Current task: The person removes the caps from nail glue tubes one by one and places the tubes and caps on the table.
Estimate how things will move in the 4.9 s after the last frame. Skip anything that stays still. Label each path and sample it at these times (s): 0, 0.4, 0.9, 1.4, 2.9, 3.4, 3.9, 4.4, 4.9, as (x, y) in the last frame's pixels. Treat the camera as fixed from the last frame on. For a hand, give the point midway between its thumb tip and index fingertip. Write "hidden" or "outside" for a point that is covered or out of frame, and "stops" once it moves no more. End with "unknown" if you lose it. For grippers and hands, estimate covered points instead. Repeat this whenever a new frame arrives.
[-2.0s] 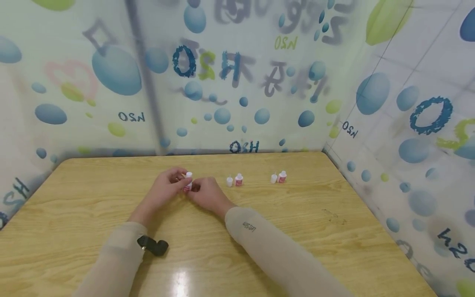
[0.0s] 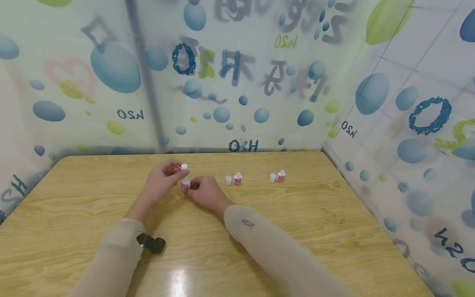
white nail glue cap with brush: (184, 167) (182, 166) (182, 165) (181, 164) (170, 166) (170, 169) (169, 174) (171, 181) (173, 186)
left hand: (182, 168) (179, 167) (180, 166) (178, 165) (165, 166) (167, 168) (168, 175) (169, 183) (171, 189)

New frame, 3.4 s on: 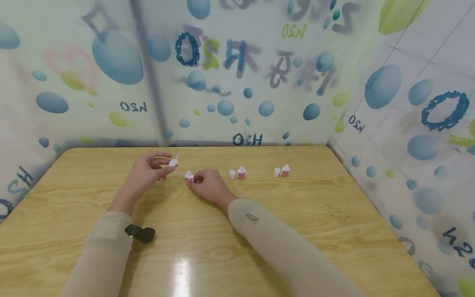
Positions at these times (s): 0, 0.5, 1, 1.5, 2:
white nail glue cap with brush: (173, 163) (173, 168) (174, 176) (176, 181) (177, 183)
left hand: (170, 162) (172, 169) (173, 177) (174, 183) (175, 185)

